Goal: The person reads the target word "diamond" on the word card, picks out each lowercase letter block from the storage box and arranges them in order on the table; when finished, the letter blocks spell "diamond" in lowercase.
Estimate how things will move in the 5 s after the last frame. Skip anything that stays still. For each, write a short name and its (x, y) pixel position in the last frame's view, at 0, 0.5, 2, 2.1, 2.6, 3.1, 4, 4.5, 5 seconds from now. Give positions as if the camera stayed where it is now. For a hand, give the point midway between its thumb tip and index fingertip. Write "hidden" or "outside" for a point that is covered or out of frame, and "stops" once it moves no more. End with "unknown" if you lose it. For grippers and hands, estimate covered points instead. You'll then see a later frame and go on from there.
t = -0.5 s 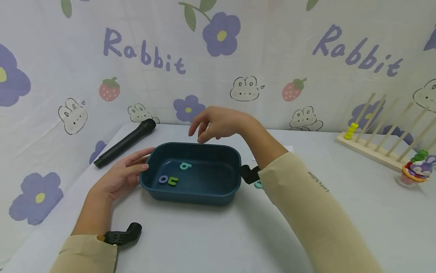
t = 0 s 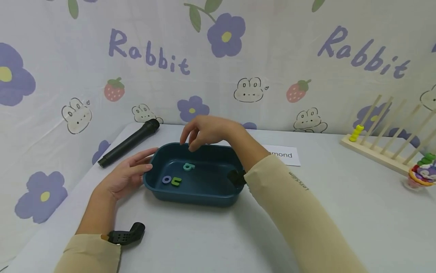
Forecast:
purple letter o block: (167, 180) (167, 180) (167, 180) (167, 180) (167, 180) (167, 180) (168, 179) (170, 170) (168, 162)
right hand: (193, 146) (185, 152) (177, 167) (178, 167) (175, 169) (173, 175) (175, 173) (178, 167) (176, 160)

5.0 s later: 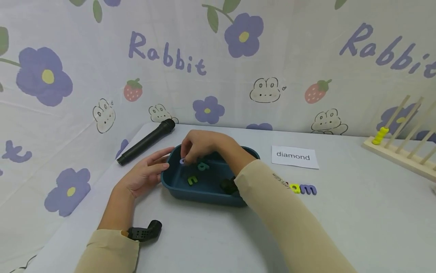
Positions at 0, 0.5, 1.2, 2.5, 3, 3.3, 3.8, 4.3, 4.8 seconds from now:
purple letter o block: (183, 162) (188, 154) (199, 143) (229, 135) (248, 140) (265, 142) (294, 153) (307, 160) (319, 168)
right hand: (191, 160) (195, 153) (206, 144) (233, 136) (250, 141) (267, 145) (292, 155) (304, 161) (314, 168)

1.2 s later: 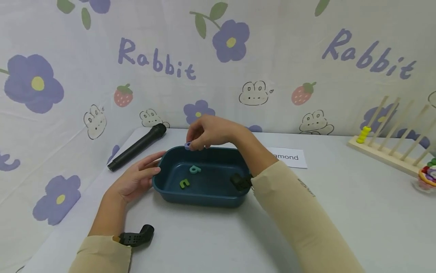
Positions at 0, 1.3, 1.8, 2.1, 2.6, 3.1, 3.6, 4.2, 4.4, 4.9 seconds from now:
purple letter o block: (189, 146) (218, 137) (236, 142) (253, 144) (281, 153) (294, 159) (305, 167) (312, 179) (313, 181) (312, 187)
right hand: (196, 147) (222, 139) (239, 142) (255, 146) (279, 155) (291, 161) (301, 167) (307, 177) (307, 179) (308, 185)

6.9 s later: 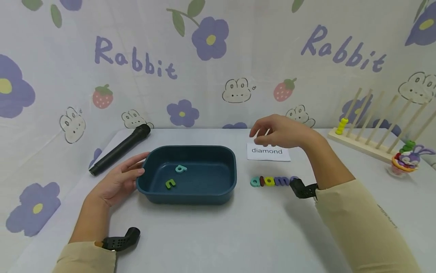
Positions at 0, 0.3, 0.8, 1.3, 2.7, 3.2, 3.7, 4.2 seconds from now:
right hand: (254, 140) (240, 138) (218, 138) (198, 143) (177, 168) (178, 175) (177, 180) (181, 177)

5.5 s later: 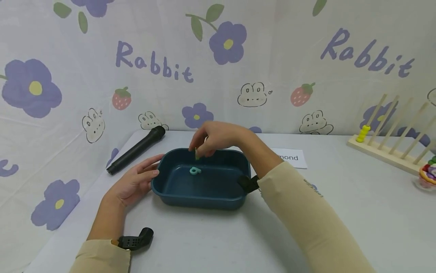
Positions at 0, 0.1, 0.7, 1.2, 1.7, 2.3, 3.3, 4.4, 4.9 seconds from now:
green letter n block: (198, 155) (199, 153) (211, 143) (230, 140) (249, 137) (278, 144) (319, 166) (327, 185) (325, 187)
right hand: (201, 152) (202, 151) (215, 146) (231, 142) (247, 137) (273, 147) (309, 167) (316, 183) (315, 185)

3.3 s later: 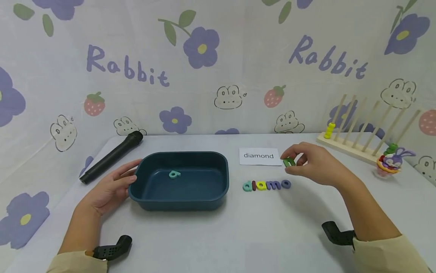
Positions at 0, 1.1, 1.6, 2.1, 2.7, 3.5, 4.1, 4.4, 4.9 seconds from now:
green letter n block: (289, 162) (298, 179) (297, 182) stops
right hand: (281, 164) (289, 178) (289, 181) (288, 180) (284, 181) (284, 180) (287, 181) (287, 179) (275, 165)

